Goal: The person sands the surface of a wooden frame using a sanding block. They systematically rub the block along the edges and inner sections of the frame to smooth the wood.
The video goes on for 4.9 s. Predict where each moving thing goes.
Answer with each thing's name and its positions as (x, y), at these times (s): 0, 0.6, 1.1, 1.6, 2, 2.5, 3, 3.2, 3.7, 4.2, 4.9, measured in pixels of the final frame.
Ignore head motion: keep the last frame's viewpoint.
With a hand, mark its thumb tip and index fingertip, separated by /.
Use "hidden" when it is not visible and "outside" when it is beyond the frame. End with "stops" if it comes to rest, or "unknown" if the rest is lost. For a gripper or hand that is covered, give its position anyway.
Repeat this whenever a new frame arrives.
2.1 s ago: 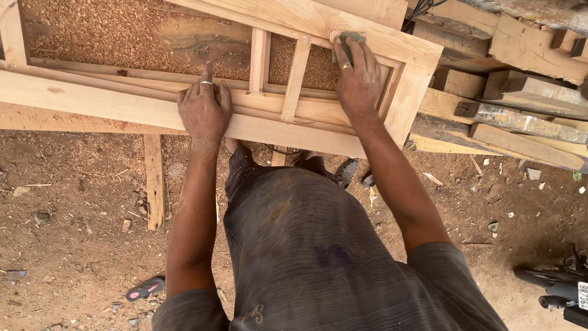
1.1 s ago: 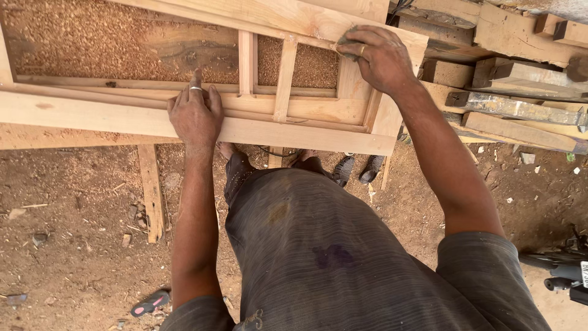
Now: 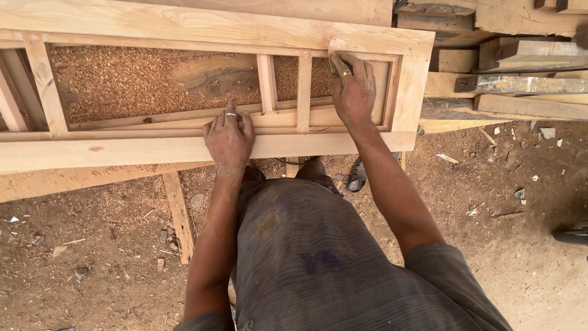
sanding block wrapped in dark sandpaper: (337, 61) (336, 58) (331, 60) (354, 58) (341, 54) (329, 36) (277, 92) (355, 118) (348, 165) (373, 168) (435, 169)
light wooden frame with crossbars: (175, 89) (175, 90) (172, 91) (171, 91) (172, 88) (173, 88) (188, 76) (196, 87) (210, 87) (229, 63) (240, 77)
left hand: (242, 113)/(230, 101) (243, 114)/(232, 102) (240, 113)/(229, 102) (238, 113)/(229, 102) (240, 112)/(230, 100) (242, 111)/(232, 100) (250, 110)/(243, 108) (256, 116)/(249, 105) (256, 114)/(251, 103) (251, 134)/(236, 88) (251, 148)/(260, 102)
right hand: (341, 77)/(334, 55) (345, 76)/(335, 53) (336, 70)/(329, 52) (350, 65)/(355, 67) (337, 59)/(339, 70) (325, 46)/(329, 44) (281, 94)/(278, 93) (357, 121)/(353, 113) (353, 170)/(347, 161) (377, 174)/(374, 167) (437, 179)/(437, 165)

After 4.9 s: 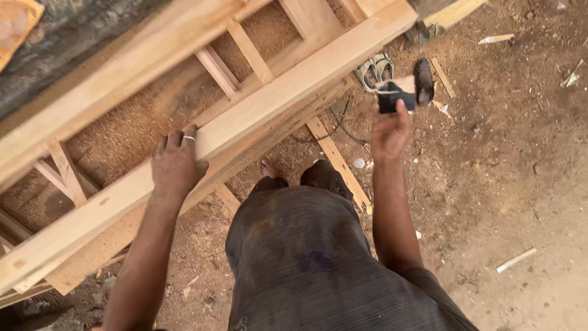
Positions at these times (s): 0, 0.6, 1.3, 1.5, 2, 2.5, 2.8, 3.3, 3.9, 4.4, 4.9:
sanding block wrapped in dark sandpaper: (396, 96) (401, 57) outside outside (401, 34) (374, 78) (398, 79) (400, 70) (408, 39) (348, 72) (403, 75)
light wooden frame with crossbars: (161, 115) (144, 114) (135, 124) (137, 121) (172, 140) (185, 141) (190, 138) (195, 141) (194, 138) (194, 136) (197, 140)
left hand: (207, 165)/(192, 125) (139, 121)/(120, 97) (152, 118)/(134, 83) (156, 116)/(133, 90) (187, 150)/(173, 109) (204, 176)/(191, 130) (202, 171)/(187, 132) (196, 182)/(187, 138) (201, 181)/(187, 134) (197, 182)/(185, 132) (190, 179)/(174, 134)
right hand: (399, 105)/(402, 89) (402, 68)/(416, 53) (320, 3)/outside (324, 10)/outside (391, 39)/(394, 23) (365, 87)/(366, 66) (383, 85)/(382, 66) (389, 78)/(401, 58) (399, 50)/(405, 33) (343, 83)/(350, 56) (397, 82)/(390, 81)

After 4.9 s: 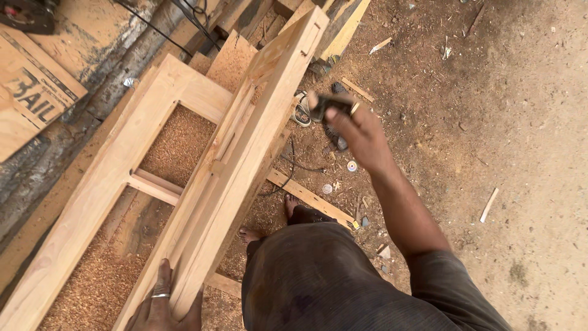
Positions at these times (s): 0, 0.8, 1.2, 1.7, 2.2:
sanding block wrapped in dark sandpaper: (329, 106) (309, 71) (323, 46) (318, 69) (308, 47)
left hand: (196, 290)/(159, 259) (173, 274)/(135, 252) (186, 280)/(149, 256) (184, 280)/(143, 257) (177, 274)/(137, 255)
right hand: (328, 114)/(322, 114) (311, 75)/(310, 56) (319, 52)/(312, 39) (313, 77)/(303, 65) (305, 53)/(312, 28)

